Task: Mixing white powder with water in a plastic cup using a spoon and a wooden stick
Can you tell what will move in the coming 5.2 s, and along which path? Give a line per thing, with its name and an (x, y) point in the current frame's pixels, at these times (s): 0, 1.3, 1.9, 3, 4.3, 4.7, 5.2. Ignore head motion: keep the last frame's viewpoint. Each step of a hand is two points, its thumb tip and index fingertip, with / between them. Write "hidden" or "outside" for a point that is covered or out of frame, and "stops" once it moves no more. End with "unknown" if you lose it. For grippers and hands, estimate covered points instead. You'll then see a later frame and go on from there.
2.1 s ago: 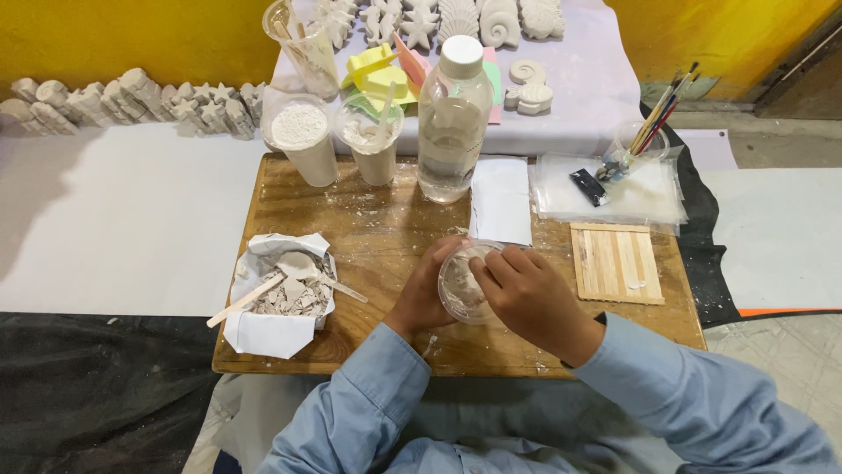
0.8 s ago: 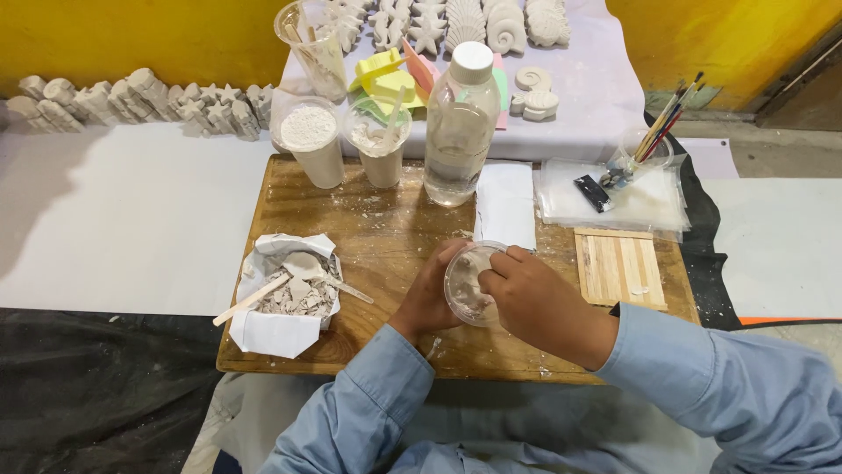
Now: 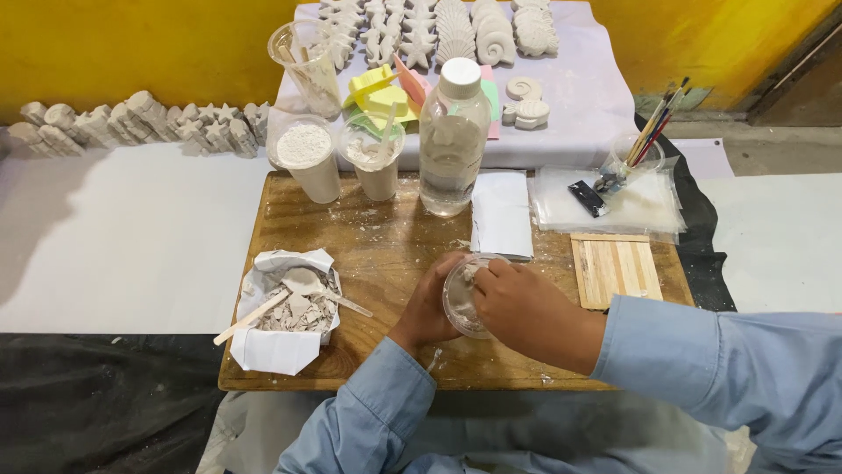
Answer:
clear plastic mixing cup: (471, 295) (467, 291) (467, 290) (482, 293) (493, 285) stops
left hand: (490, 325)/(470, 260) (488, 322)/(461, 257) (487, 320)/(461, 257) (491, 328)/(477, 260) (488, 311)/(480, 252) stops
right hand: (491, 302)/(492, 303) (484, 293)/(484, 291) (485, 292)/(483, 288) (483, 295)/(484, 292) (510, 280)/(504, 277) (504, 290)/(499, 288) (508, 282)/(506, 281)

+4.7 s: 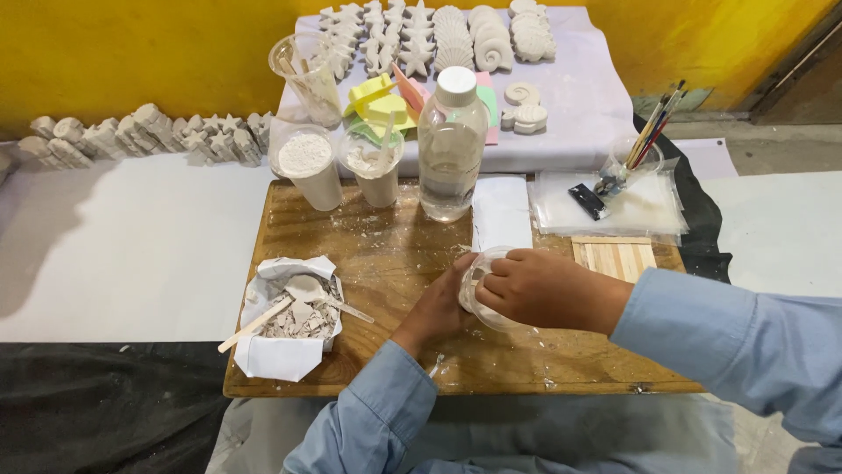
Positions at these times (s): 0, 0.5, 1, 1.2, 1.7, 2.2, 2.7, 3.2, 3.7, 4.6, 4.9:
clear plastic mixing cup: (489, 290) (489, 288) (489, 287) (490, 288) (490, 292) (489, 301) stops
right hand: (502, 295)/(496, 293) (505, 287)/(503, 287) (516, 283)/(512, 286) (511, 287)/(509, 287) (505, 287)/(503, 287) (513, 292)/(510, 289) (503, 295)/(506, 293) (499, 300)/(503, 300) (515, 320)/(516, 319) (508, 314)/(512, 310) (500, 314)/(503, 309)

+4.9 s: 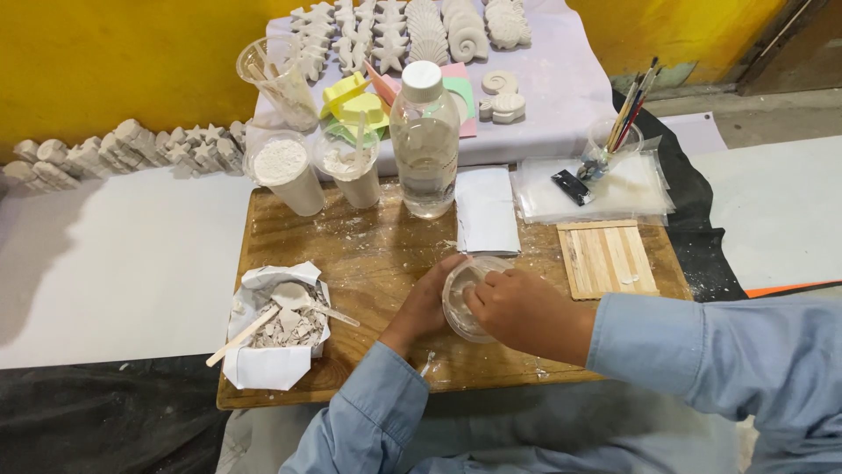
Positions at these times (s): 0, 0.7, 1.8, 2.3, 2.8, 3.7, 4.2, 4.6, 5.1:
clear plastic mixing cup: (475, 300) (475, 296) (473, 286) (473, 281) (472, 280) (474, 282) (475, 283) (478, 295) (479, 295)
wooden stirring stick: (471, 308) (471, 302) hidden hidden hidden hidden hidden (478, 300) (484, 297)
right hand: (484, 307)/(486, 303) (491, 288)/(498, 289) (482, 276)/(489, 277) (487, 268)/(494, 272) (498, 273)/(505, 276) (498, 272)/(498, 275) (497, 278)/(503, 280) (503, 291)/(509, 296) (515, 296)/(518, 300)

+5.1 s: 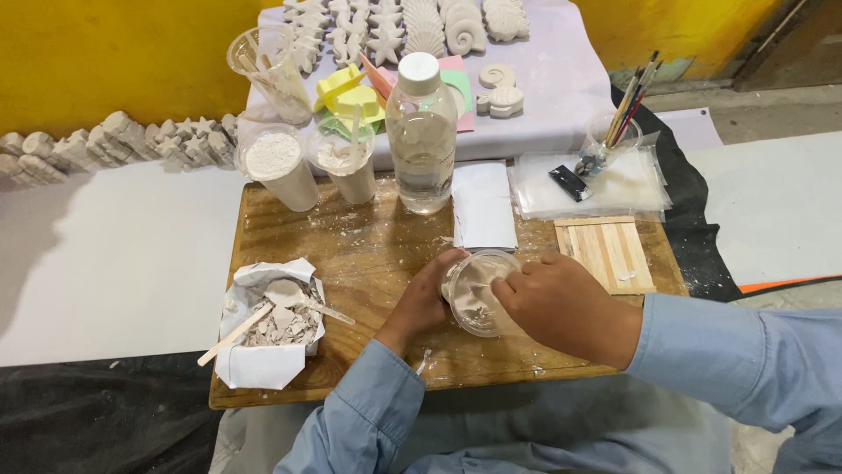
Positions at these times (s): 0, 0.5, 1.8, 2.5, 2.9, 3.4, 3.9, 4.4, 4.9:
clear plastic mixing cup: (479, 292) (462, 256) (448, 262) stops
clear water bottle: (421, 144) (421, 144) (573, 202) (607, 304) (603, 262) (594, 254) (570, 242) (572, 238) (565, 229)
white bottle cap: (418, 71) (418, 71) (555, 158) (621, 259) (600, 212) (564, 218) (470, 185) (408, 285) (411, 280)
wooden stirring stick: (484, 295) (476, 269) (475, 276) stops
left hand: (473, 312)/(470, 254) (461, 286)/(440, 243) (385, 323)/(381, 302) (611, 278)/(659, 230) (646, 253)/(616, 169) (532, 238)/(599, 234) (480, 196)/(467, 169) (407, 292)/(405, 262) (414, 290)/(413, 261)
right hand: (516, 294)/(519, 298) (477, 228)/(464, 193) (549, 240)/(602, 136) (589, 352)/(614, 229) (573, 297)/(638, 202) (570, 293)/(617, 197) (557, 278)/(573, 201) (565, 276)/(554, 207) (567, 258)/(534, 200)

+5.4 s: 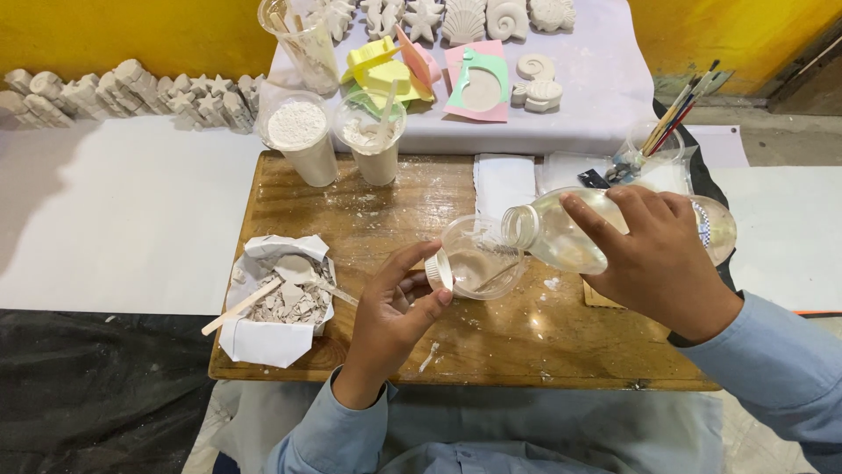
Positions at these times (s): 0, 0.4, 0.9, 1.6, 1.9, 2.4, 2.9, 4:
clear plastic mixing cup: (479, 258) (479, 258) (479, 258) (479, 258) (479, 258) (479, 258) (479, 258) (482, 285)
clear water bottle: (603, 232) (601, 229) (598, 227) (585, 223) (570, 217) (583, 196) (512, 107) (458, 125)
white bottle cap: (439, 270) (435, 270) (432, 269) (430, 271) (454, 221) (540, 154) outside (471, 43)
wooden stirring stick: (497, 275) (497, 275) (497, 275) (497, 275) (497, 275) (497, 275) (497, 275) (497, 297)
left hand: (449, 292)/(440, 246) (443, 292)/(433, 245) (439, 290)/(431, 246) (440, 291)/(431, 246) (466, 241)/(452, 190) (532, 185)/(569, 145) (490, 337)/(392, 262) (493, 303)/(459, 286)
right hand: (597, 261)/(569, 200) (600, 257)/(561, 201) (600, 254)/(557, 201) (582, 265)/(559, 190) (555, 260)/(567, 166) (568, 246)/(593, 135) (490, 129)/(571, 23) (509, 302)/(513, 283)

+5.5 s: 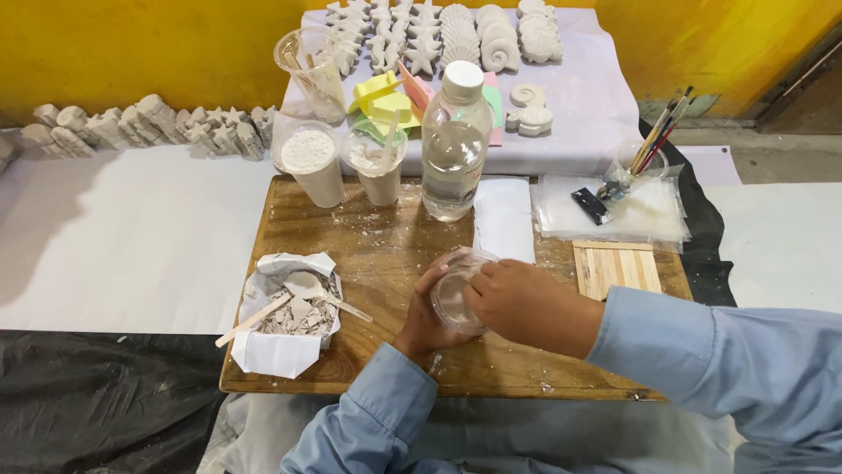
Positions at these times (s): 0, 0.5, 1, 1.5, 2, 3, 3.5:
clear plastic mixing cup: (464, 292) (469, 296) (472, 277) (479, 274) stops
left hand: (498, 322)/(450, 268) (500, 332)/(455, 264) (499, 309)/(445, 258) (404, 267)/(385, 243) (486, 131)/(455, 86) stops
right hand: (487, 304)/(486, 301) (488, 308)/(483, 301) (462, 188)/(483, 187) (470, 93)/(449, 68) (487, 92)/(443, 75) (480, 86)/(457, 63) (433, 69)/(504, 75)

